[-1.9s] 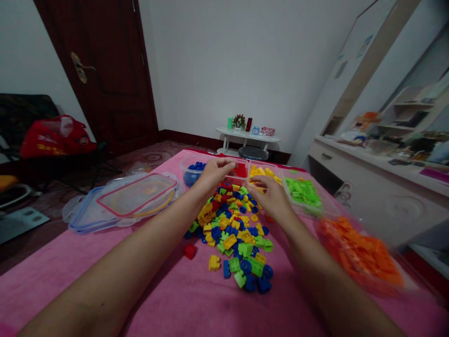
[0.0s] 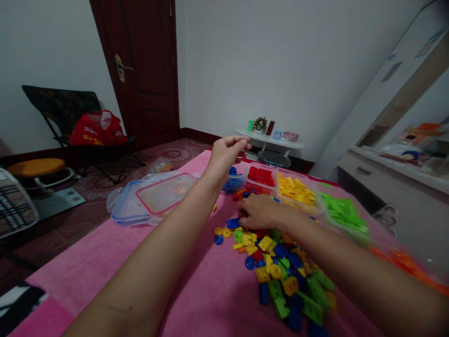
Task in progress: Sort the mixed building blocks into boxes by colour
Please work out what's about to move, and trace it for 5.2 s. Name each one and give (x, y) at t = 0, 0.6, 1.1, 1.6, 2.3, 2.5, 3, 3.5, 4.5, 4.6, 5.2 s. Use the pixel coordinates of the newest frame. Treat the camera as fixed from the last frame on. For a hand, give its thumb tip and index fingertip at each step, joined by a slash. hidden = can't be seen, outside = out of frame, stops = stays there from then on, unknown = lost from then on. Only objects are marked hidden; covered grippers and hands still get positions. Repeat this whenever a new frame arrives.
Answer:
pile of mixed building blocks: (279, 257) (274, 254) (272, 242) (278, 262) (284, 262) stops
left hand: (249, 141)/(251, 141) (250, 143)/(252, 142) (253, 145)/(254, 144) (252, 186)/(254, 186) (251, 206)/(251, 206) (255, 213)/(258, 215) (254, 216)/(258, 215) (283, 188)/(284, 200) (255, 209)/(258, 210) (257, 208)/(259, 210) (284, 205)/(281, 202)
right hand: (242, 219)/(244, 216) (241, 195)/(243, 195) (216, 216)/(213, 210) (267, 239)/(259, 236) (306, 221)/(296, 215) (288, 213)/(273, 201) (280, 218)/(278, 216) (289, 196)/(283, 192) (292, 197)/(287, 196) stops

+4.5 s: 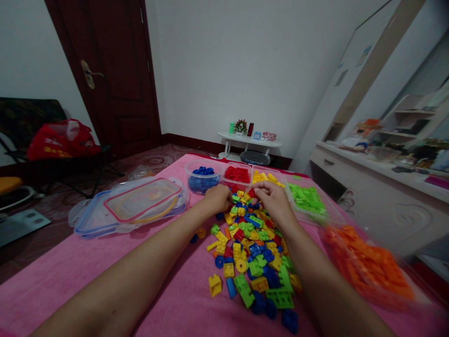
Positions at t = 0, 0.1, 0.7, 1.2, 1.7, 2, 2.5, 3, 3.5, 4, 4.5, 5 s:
handful of red blocks: hidden hidden (245, 195) (239, 195) (239, 168) hidden hidden hidden hidden hidden hidden hidden
handful of red blocks: hidden hidden hidden hidden hidden hidden hidden hidden hidden (200, 212) (209, 208) (220, 203)
left hand: (228, 205)/(231, 205) (229, 204)/(231, 205) (248, 196)/(248, 195) (245, 178)/(249, 196) (247, 161)/(244, 158) (250, 172)/(246, 174) (240, 197)/(233, 193) (241, 195)/(238, 193) (246, 194)/(243, 199) (218, 198)/(217, 198) (204, 210)/(209, 211) (216, 202)/(222, 201)
right hand: (255, 189)/(252, 189) (255, 189)/(252, 189) (252, 190)/(250, 188) (248, 187)/(245, 184) (272, 176)/(269, 173) (271, 180)/(268, 177) (246, 204)/(247, 192) (247, 208)/(243, 196) (253, 203)/(247, 198) (258, 198)/(252, 195) (249, 198)/(243, 198) (240, 239)/(236, 230)

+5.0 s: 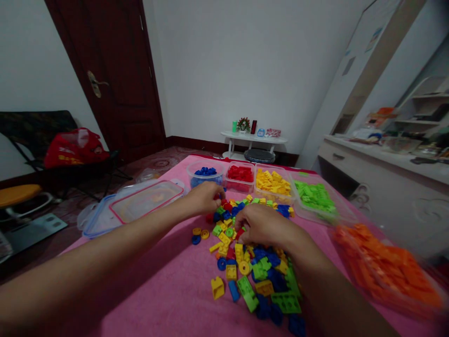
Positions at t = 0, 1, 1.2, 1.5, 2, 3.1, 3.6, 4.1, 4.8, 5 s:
handful of red blocks: (221, 204) (245, 194) (238, 165) hidden hidden hidden hidden hidden hidden hidden
handful of blue blocks: hidden hidden hidden hidden hidden hidden (237, 199) (235, 194) (234, 187) (236, 194)
left hand: (217, 202)/(224, 201) (250, 183)/(254, 187) (242, 157)/(244, 160) (253, 167)/(253, 168) (241, 207)/(247, 207) (240, 217)/(241, 212) (252, 194)/(247, 201) unknown
right hand: (242, 240)/(238, 231) (260, 183)/(256, 183) (273, 176)/(270, 178) (284, 190)/(282, 189) (283, 214)/(276, 209) (258, 215)/(255, 208) (269, 200)/(267, 200) (257, 196)/(254, 193) (261, 199)/(259, 192) (257, 192)/(257, 187)

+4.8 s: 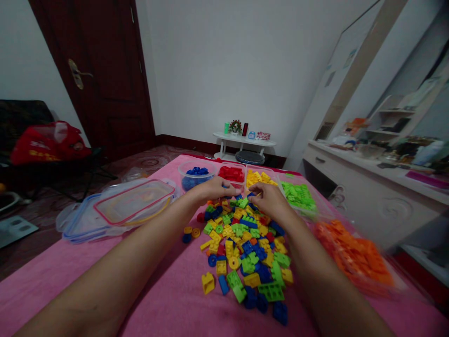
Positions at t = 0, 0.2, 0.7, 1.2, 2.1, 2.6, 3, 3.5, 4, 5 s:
handful of blue blocks: hidden hidden hidden hidden hidden (219, 202) (218, 199) (230, 200) (220, 178) hidden
left hand: (242, 194)/(234, 200) (241, 182)/(239, 191) (221, 170)/(224, 171) (219, 158)/(218, 156) (205, 218)/(208, 216) (219, 205)/(222, 203) (226, 206)/(222, 204) (239, 191)/(241, 198) (229, 168)/(227, 173) (228, 186)/(230, 193)
right hand: (251, 198)/(249, 192) (247, 191)/(247, 187) (245, 206)/(244, 204) (247, 206)/(244, 202) (254, 223)/(250, 219) (255, 215)/(254, 214) (255, 198)/(256, 198) (250, 191)/(248, 191) (249, 183)/(247, 181) (255, 179)/(251, 181)

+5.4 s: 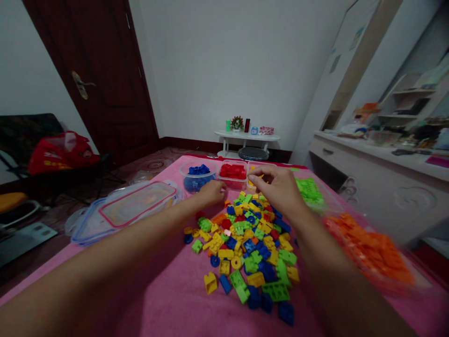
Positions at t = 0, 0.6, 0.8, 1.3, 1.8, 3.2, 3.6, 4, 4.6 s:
handful of blue blocks: hidden hidden hidden hidden hidden (242, 213) (242, 190) (231, 198) (233, 200)
left hand: (223, 193)/(227, 192) (211, 272)/(216, 217) (224, 282)/(226, 217) (253, 217)/(246, 199) (233, 200)/(235, 201) (231, 192)/(235, 199) (244, 192)/(246, 183) (238, 186)/(239, 189) (240, 189)/(241, 190)
right hand: (252, 177)/(248, 179) (255, 173)/(251, 175) (258, 170)/(255, 173) (277, 178)/(274, 180) unknown

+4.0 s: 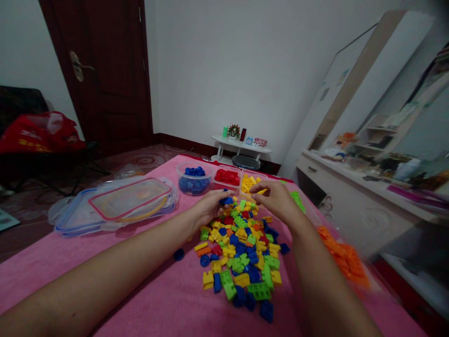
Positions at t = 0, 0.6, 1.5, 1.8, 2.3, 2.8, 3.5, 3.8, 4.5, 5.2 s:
handful of blue blocks: (226, 201) (227, 204) (227, 204) (232, 203) (216, 181) hidden hidden hidden hidden hidden
left hand: (234, 191)/(235, 194) (235, 194)/(236, 195) (236, 195)/(237, 196) (231, 187)/(238, 196) (221, 173)/(222, 176) (214, 168)/(213, 167) (220, 218)/(222, 211) (212, 223)/(216, 212) (212, 212)/(223, 211) (218, 217)/(222, 211)
right hand: (254, 199)/(249, 196) (260, 221)/(256, 217) (254, 213)/(253, 209) (243, 198)/(242, 194) (253, 183)/(251, 181) (246, 199)/(243, 198) (249, 215)/(248, 209) (239, 219)/(242, 218) (236, 216)/(232, 208) (265, 204)/(259, 200)

